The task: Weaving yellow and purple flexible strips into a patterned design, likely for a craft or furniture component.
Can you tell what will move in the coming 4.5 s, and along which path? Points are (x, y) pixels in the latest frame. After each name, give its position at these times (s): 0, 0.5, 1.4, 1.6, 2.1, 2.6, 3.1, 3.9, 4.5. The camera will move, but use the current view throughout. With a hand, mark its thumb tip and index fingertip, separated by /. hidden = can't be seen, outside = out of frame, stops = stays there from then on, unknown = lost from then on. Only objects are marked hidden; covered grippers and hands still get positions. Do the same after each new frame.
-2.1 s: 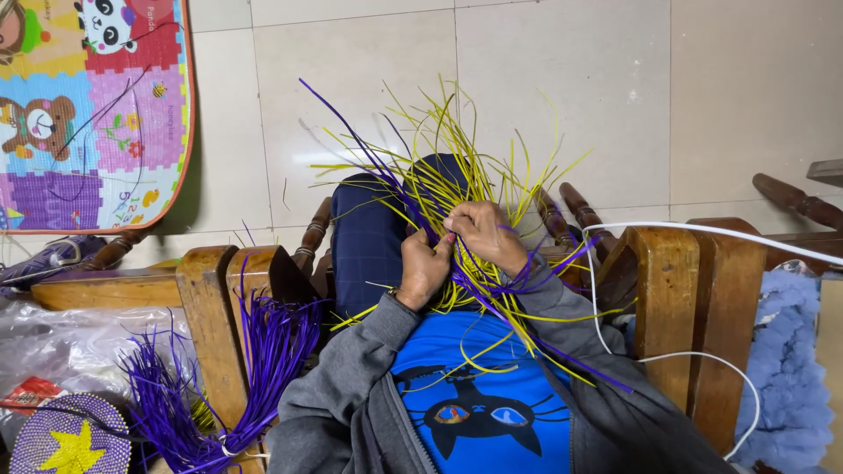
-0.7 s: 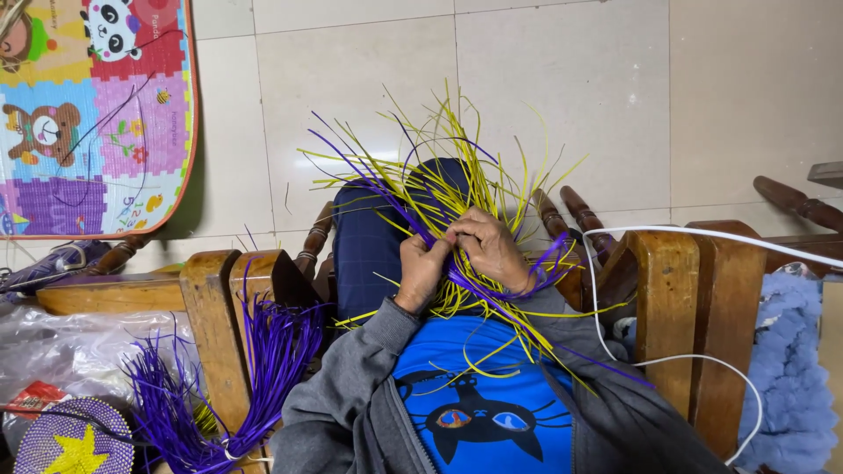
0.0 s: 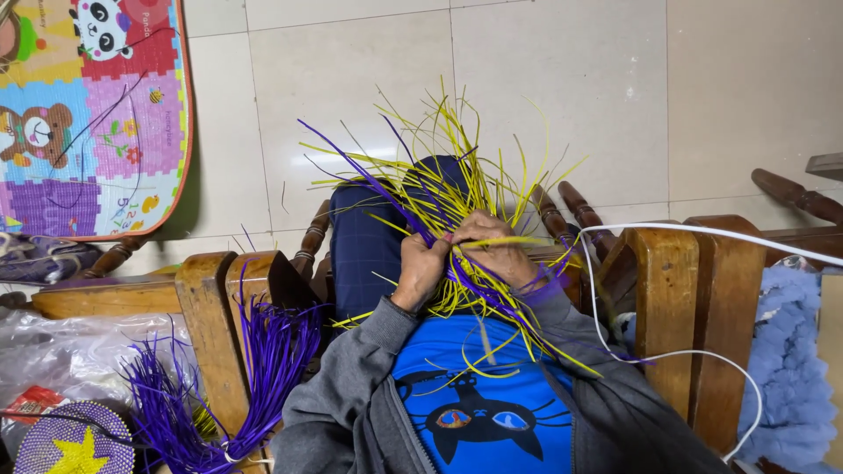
left hand: (449, 231)/(454, 236) (452, 231)/(456, 236) (449, 240)/(453, 247) (453, 238)/(456, 245) (452, 233)/(455, 241) (450, 237)/(454, 245) (457, 234)/(454, 228) (454, 234)/(436, 216) (442, 236)/(447, 243)
right hand: (460, 243)/(446, 236) (461, 248)/(458, 252) (451, 259)/(463, 261) (492, 301)/(490, 297) (462, 229)/(457, 213) (456, 233)/(444, 229) (462, 227)/(442, 221) (465, 226)/(487, 167) (454, 248)/(457, 231)

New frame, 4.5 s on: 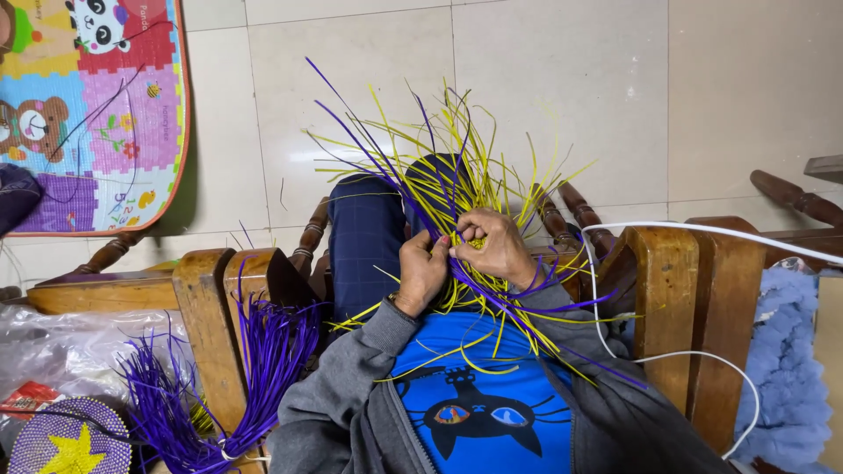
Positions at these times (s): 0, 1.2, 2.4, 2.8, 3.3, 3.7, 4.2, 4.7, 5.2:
right hand: (454, 248)/(457, 230) (462, 233)/(450, 225) (456, 233)/(445, 229) (465, 238)/(458, 243) (461, 242)/(458, 242) (456, 248)/(455, 248) (464, 239)/(456, 241) (448, 238)/(436, 229) (441, 252)/(445, 254)

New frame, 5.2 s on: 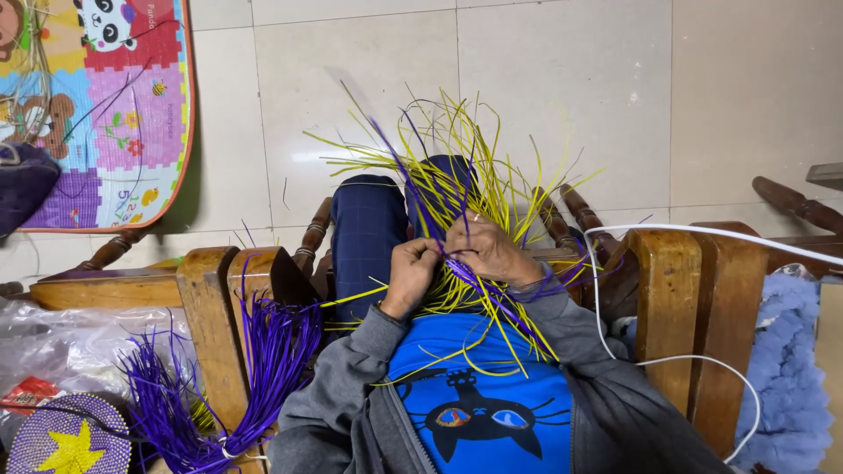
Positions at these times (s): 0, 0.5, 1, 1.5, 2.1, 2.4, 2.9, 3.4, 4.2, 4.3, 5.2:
left hand: (434, 251)/(443, 253) (439, 246)/(441, 247) (439, 240)/(443, 248) (442, 244)/(446, 241) (449, 246)/(445, 249) (442, 245)/(448, 243) (452, 232)/(453, 236) (454, 233)/(454, 239) (449, 240)/(450, 245) (448, 240)/(449, 245) (453, 248)/(450, 247)
right hand: (443, 255)/(447, 256) (466, 236)/(452, 234) (455, 242)/(442, 252) (448, 236)/(447, 239) (451, 239)/(444, 248) (456, 236)/(443, 228) (459, 247)/(447, 240) (452, 237)/(448, 242) (451, 257)/(460, 255) (459, 247)/(460, 257) (461, 253)/(454, 260)

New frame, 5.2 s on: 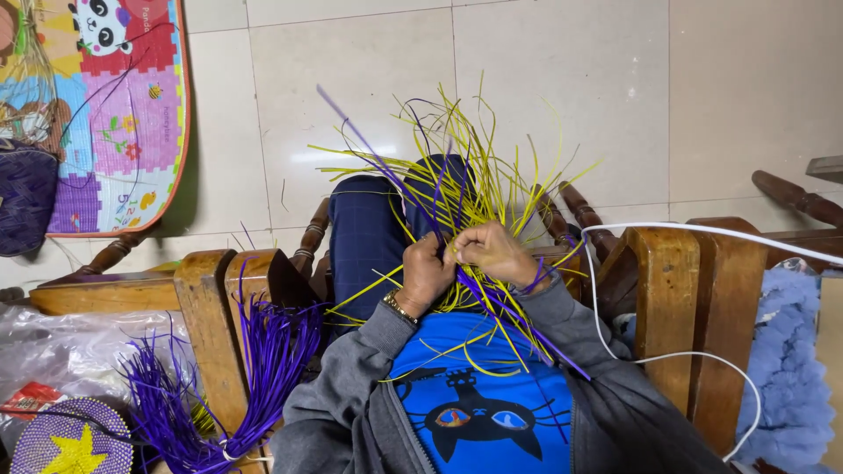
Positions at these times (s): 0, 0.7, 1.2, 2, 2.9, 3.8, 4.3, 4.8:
single long purple strip: hidden hidden hidden hidden hidden hidden (395, 244) (357, 313)
left hand: (450, 246)/(447, 245) (435, 232)/(437, 250) (402, 188)/(406, 195) (301, 313)/(295, 290) (297, 338)/(289, 333) (371, 336)/(381, 330) (258, 340)/(262, 334) (408, 275)/(415, 279)
right hand: (458, 251)/(451, 258) (447, 284)/(464, 278) (442, 290)/(459, 282) (442, 290)/(457, 280) (435, 290)/(448, 283) (381, 333)/(381, 335) (526, 159)/(518, 166) (413, 278)/(401, 279)

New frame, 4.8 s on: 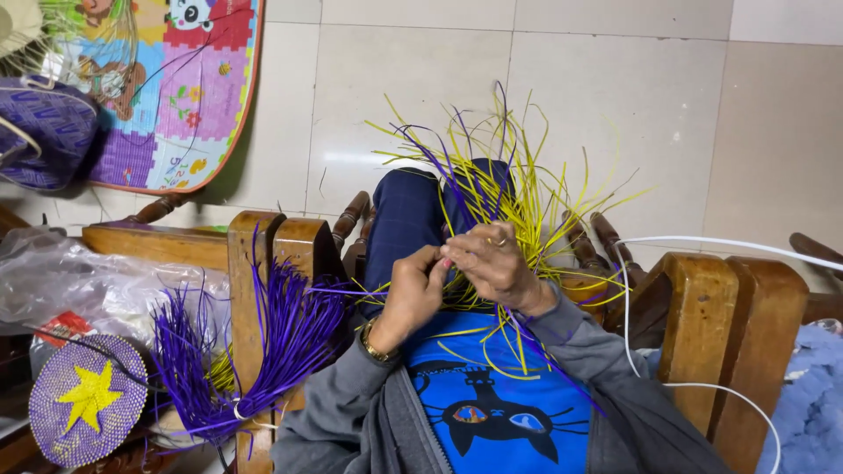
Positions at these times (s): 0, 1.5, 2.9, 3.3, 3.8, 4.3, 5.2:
single long purple strip: (395, 283) hidden (531, 55) (558, 66) (431, 208) (564, 184) (580, 188)
left hand: (448, 257)/(453, 262) (359, 282)/(371, 278) (389, 233)/(392, 229) (484, 216)/(480, 219) (385, 210)/(395, 231) (473, 233)/(474, 237) (489, 226)/(489, 227)
right hand: (456, 257)/(445, 256) (533, 183)/(540, 162) (530, 182)/(528, 177) (487, 215)/(484, 213) (517, 208)/(513, 206) (545, 212)/(528, 202) (502, 233)/(495, 238)

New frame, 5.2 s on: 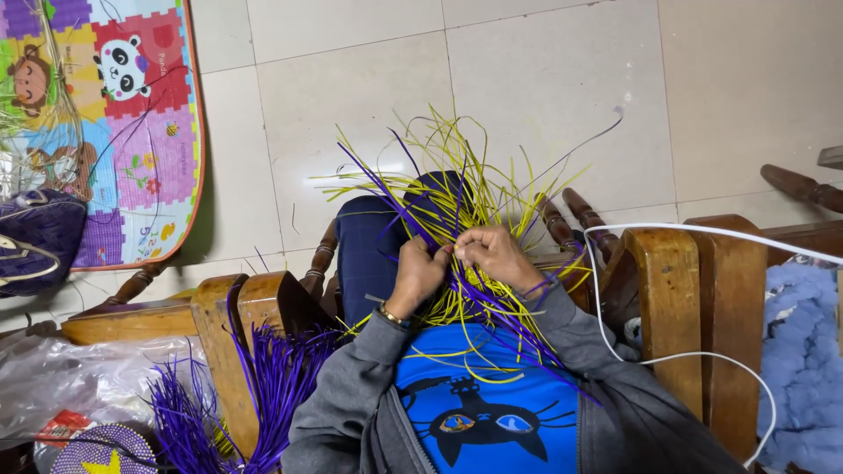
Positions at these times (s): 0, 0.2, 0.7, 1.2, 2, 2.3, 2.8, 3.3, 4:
single long purple strip: (527, 187) (530, 208) hidden hidden hidden hidden hidden hidden hidden
left hand: (450, 242)/(450, 243) (448, 251)/(441, 254) (436, 239)/(441, 246) (437, 246)/(438, 253) (444, 236)/(437, 236) (442, 238)/(442, 243) (446, 233)/(448, 242) (424, 238)/(434, 234) (420, 247)/(423, 241)
right hand: (461, 249)/(456, 254) (455, 250)/(445, 246) (454, 241)/(452, 244) (441, 280)/(451, 285) (460, 248)/(453, 252) (466, 243)/(451, 245) (453, 233)/(451, 234) (458, 250)/(454, 250) (458, 251)/(453, 251)

